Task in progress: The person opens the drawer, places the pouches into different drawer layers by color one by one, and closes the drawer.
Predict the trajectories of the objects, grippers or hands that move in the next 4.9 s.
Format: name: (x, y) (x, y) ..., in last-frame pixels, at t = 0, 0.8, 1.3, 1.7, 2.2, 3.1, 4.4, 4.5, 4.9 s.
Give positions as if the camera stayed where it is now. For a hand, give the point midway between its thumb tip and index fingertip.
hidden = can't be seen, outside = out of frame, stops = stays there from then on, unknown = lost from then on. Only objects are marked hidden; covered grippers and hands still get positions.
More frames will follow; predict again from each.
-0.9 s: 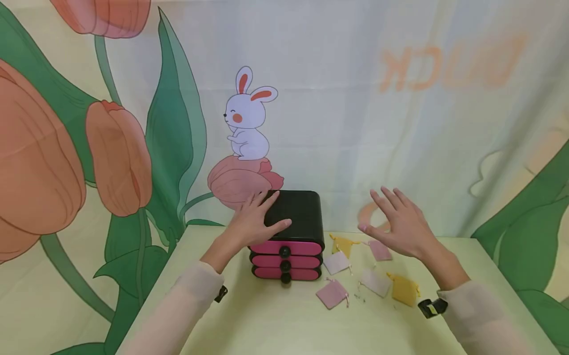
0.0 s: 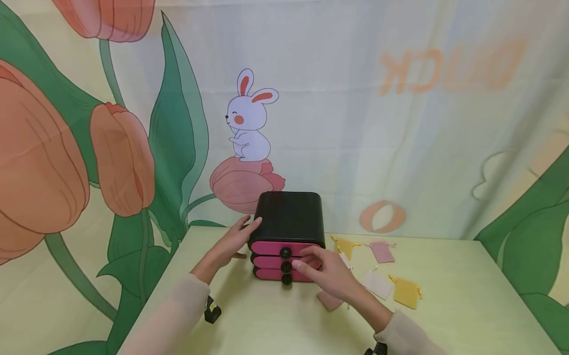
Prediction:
pink drawer with black knob: (286, 249) (286, 253) (285, 264) stops
white drawstring pouch: (345, 261) (345, 261) (345, 261) (345, 261) (345, 261) (336, 265) (313, 239) (298, 245) (275, 259)
right hand: (296, 253) (281, 254) (280, 279) (285, 289) (330, 274) (341, 259) (319, 225) (305, 230) (282, 243)

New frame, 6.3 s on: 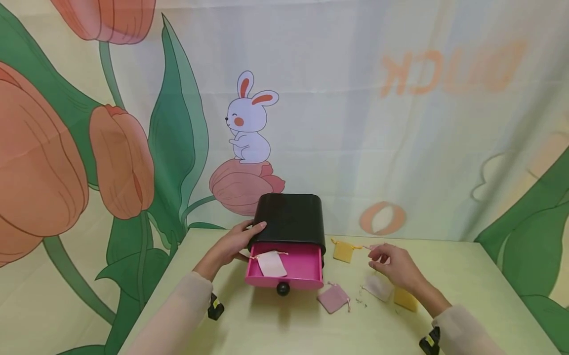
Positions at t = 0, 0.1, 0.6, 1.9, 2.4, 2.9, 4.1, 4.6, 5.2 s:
white drawstring pouch: (378, 288) (378, 288) (375, 288) (354, 268) (323, 262) (299, 265) stops
right hand: (362, 254) (364, 260) (363, 267) (352, 246) (325, 239) (305, 243) (281, 277) (280, 297) (279, 265)

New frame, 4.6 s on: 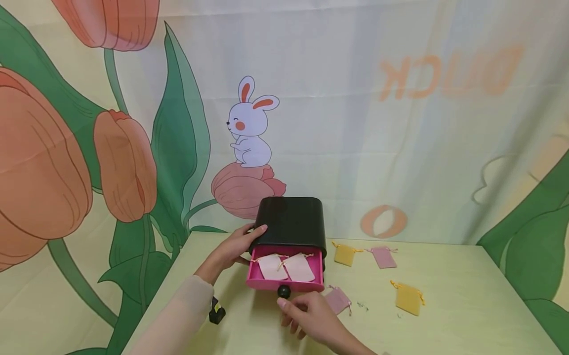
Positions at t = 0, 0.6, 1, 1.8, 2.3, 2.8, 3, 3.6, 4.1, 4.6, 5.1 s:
pink drawer with black knob: (285, 270) (287, 261) (288, 254) stops
pink drawer with black knob: hidden hidden (283, 267) (287, 268) (287, 274) (285, 285) stops
right hand: (281, 299) (280, 268) (281, 256) (285, 271) (282, 272) (279, 300) (280, 307) (294, 310) (336, 282) (341, 293) (347, 282)

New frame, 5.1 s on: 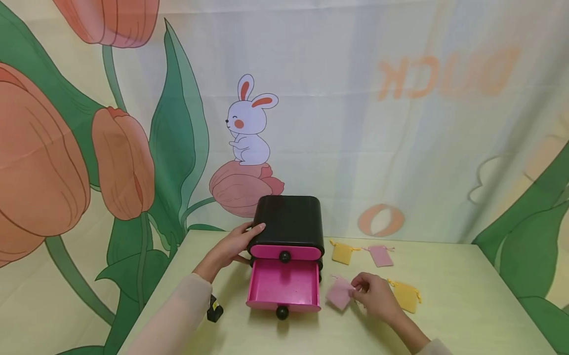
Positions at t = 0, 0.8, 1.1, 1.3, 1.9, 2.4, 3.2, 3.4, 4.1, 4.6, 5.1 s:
pink drawstring pouch: (340, 294) (290, 278) (278, 286) stops
pink drawstring pouch: (380, 255) (380, 255) (380, 255) (380, 255) (380, 255) (380, 255) (379, 262) (380, 265) (354, 264) (313, 272) (301, 286)
right hand: (345, 280) (297, 265) (286, 271) (286, 272) (347, 242) (369, 241) (376, 254) (377, 255) (356, 250) (320, 256) (307, 268)

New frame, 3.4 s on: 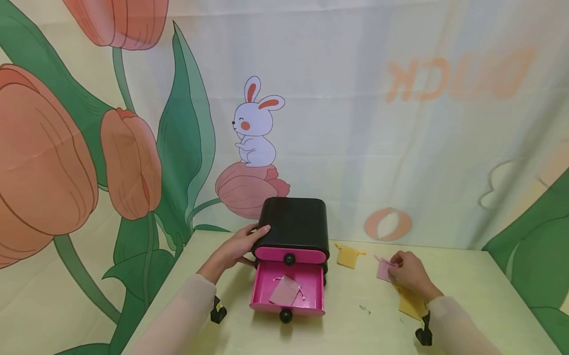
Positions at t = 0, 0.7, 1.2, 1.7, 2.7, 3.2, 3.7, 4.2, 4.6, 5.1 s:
pink drawer with black knob: (288, 290) (288, 290) (288, 290) (288, 290) (288, 290) (288, 288) (290, 278) (290, 268) stops
pink drawstring pouch: (386, 270) (360, 269) (318, 276) (305, 291) (306, 287) (306, 287) (306, 287) hidden hidden hidden
right hand: (383, 259) (362, 254) (325, 259) (312, 272) (281, 323) (284, 310) (285, 288) (286, 270) (288, 286) (289, 284)

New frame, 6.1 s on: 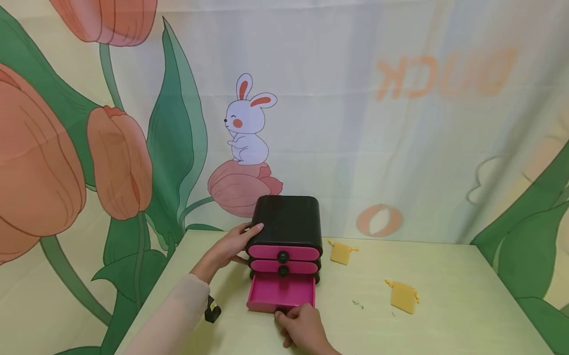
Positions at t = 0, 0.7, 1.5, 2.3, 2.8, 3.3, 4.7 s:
yellow drawstring pouch: (340, 252) (340, 252) (340, 252) (339, 260) (332, 250) (285, 288) (278, 293)
right hand: (279, 311) (315, 277) (341, 243) (342, 252) (336, 246) (292, 276) (387, 272)

